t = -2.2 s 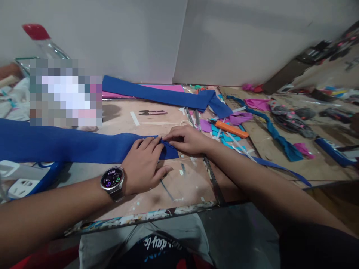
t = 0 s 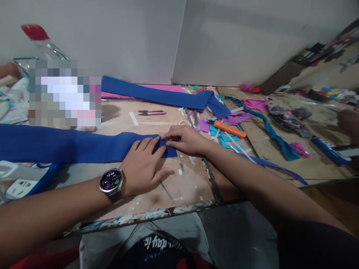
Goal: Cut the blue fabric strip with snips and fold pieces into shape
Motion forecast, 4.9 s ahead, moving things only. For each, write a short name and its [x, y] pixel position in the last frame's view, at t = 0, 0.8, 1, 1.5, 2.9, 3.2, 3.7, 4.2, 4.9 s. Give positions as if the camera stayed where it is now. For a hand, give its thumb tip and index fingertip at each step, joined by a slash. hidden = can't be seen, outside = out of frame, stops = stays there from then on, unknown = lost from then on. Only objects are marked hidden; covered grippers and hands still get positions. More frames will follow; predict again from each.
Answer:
right hand: [167, 143]/[162, 140] [167, 143]/[162, 140] [167, 143]/[162, 141] [167, 143]/[161, 141] [178, 141]/[169, 146] [183, 143]/[180, 150] [168, 144]/[163, 142] stops

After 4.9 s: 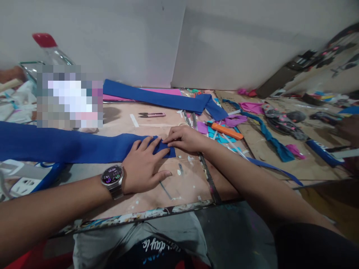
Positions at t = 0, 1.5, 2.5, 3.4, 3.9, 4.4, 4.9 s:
wide blue fabric strip: [77, 148] [77, 148] [66, 148] [45, 147] [53, 147] [45, 146] [52, 147]
left hand: [170, 172]/[169, 150] [170, 170]/[164, 150] [158, 144]/[157, 147] [142, 139]/[143, 141] [145, 142]/[145, 144] [139, 137]/[142, 139] [143, 143]/[140, 149]
right hand: [168, 144]/[162, 144] [171, 143]/[165, 144] [163, 145]/[156, 136] [152, 141]/[148, 135] [148, 155]/[148, 144] [144, 154]/[148, 158] [153, 146]/[152, 137]

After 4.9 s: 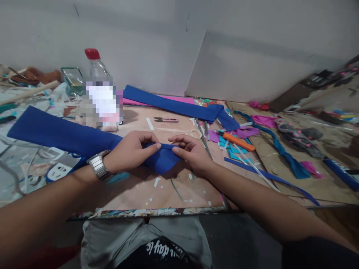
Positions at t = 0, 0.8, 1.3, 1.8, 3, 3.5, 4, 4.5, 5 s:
left hand: [162, 145]/[158, 151] [163, 151]/[161, 156] [165, 153]/[163, 157] [166, 153]/[165, 157] [168, 156]/[167, 157] [168, 155]/[165, 159] [167, 157]/[163, 163] [160, 158]/[164, 164] [164, 156]/[162, 163]
right hand: [171, 149]/[169, 140] [170, 157]/[167, 150] [169, 156]/[165, 151] [168, 156]/[165, 153] [170, 153]/[169, 157] [170, 153]/[170, 156] [168, 155]/[167, 153] [169, 158]/[165, 158] [170, 158]/[166, 157]

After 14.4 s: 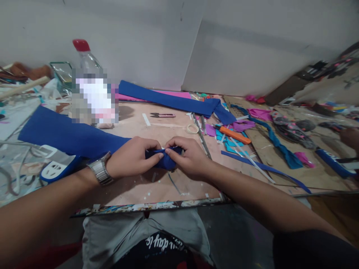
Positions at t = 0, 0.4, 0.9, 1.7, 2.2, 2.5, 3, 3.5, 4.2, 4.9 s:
left hand: [162, 154]/[160, 159] [163, 152]/[158, 160] [161, 154]/[161, 160] [165, 151]/[160, 158] [162, 150]/[162, 154] [164, 150]/[163, 154] [165, 155]/[162, 156] [165, 152]/[167, 153] [166, 153]/[162, 159] [165, 154]/[160, 161]

